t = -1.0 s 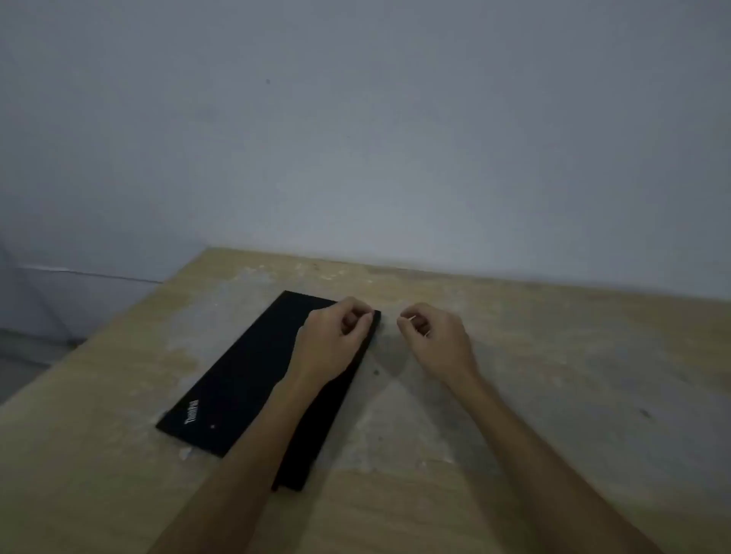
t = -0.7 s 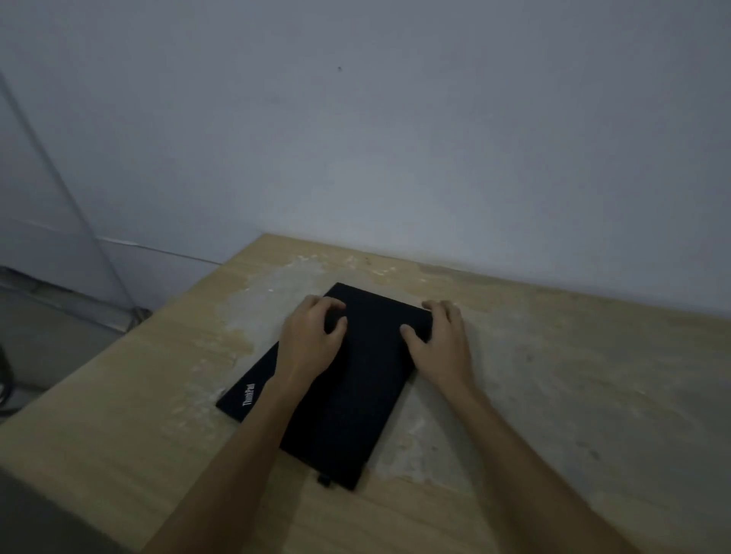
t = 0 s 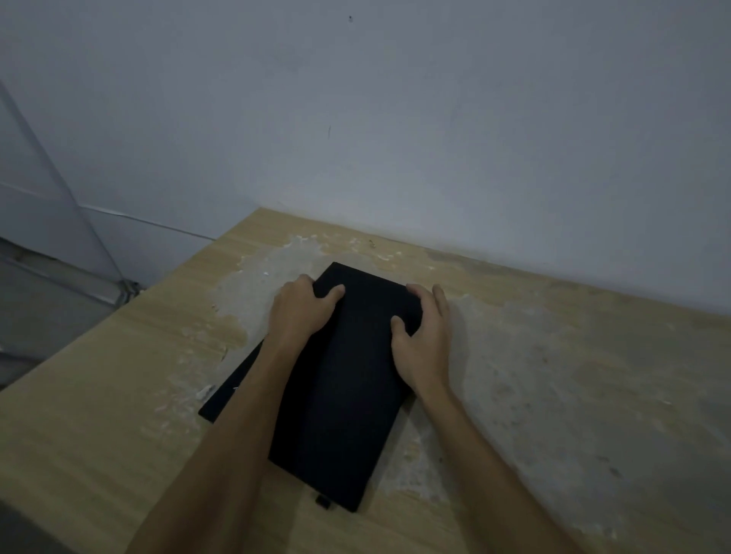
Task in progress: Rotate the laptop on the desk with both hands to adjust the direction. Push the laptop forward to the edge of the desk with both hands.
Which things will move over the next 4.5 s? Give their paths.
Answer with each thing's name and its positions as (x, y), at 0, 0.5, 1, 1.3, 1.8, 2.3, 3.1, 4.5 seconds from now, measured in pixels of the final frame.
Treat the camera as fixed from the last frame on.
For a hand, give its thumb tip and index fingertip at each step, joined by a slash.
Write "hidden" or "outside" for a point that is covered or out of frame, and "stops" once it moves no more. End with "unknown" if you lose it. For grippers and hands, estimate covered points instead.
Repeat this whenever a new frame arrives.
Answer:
black ThinkPad laptop: (329, 371) (366, 354) (492, 360) (596, 399) (657, 426) (657, 326) (589, 363) (559, 370)
left hand: (341, 285)/(314, 295) (324, 248)/(323, 262) (400, 234)/(400, 247) (493, 216)/(476, 241) (538, 213)/(500, 252) (449, 210)/(464, 234) (456, 287)/(458, 273) (457, 309)/(448, 293)
right hand: (396, 316)/(404, 286) (426, 281)/(455, 255) (542, 262)/(532, 230) (605, 257)/(586, 223) (613, 246)/(580, 230) (697, 265)/outside (653, 326)/(683, 300) (606, 354)/(633, 345)

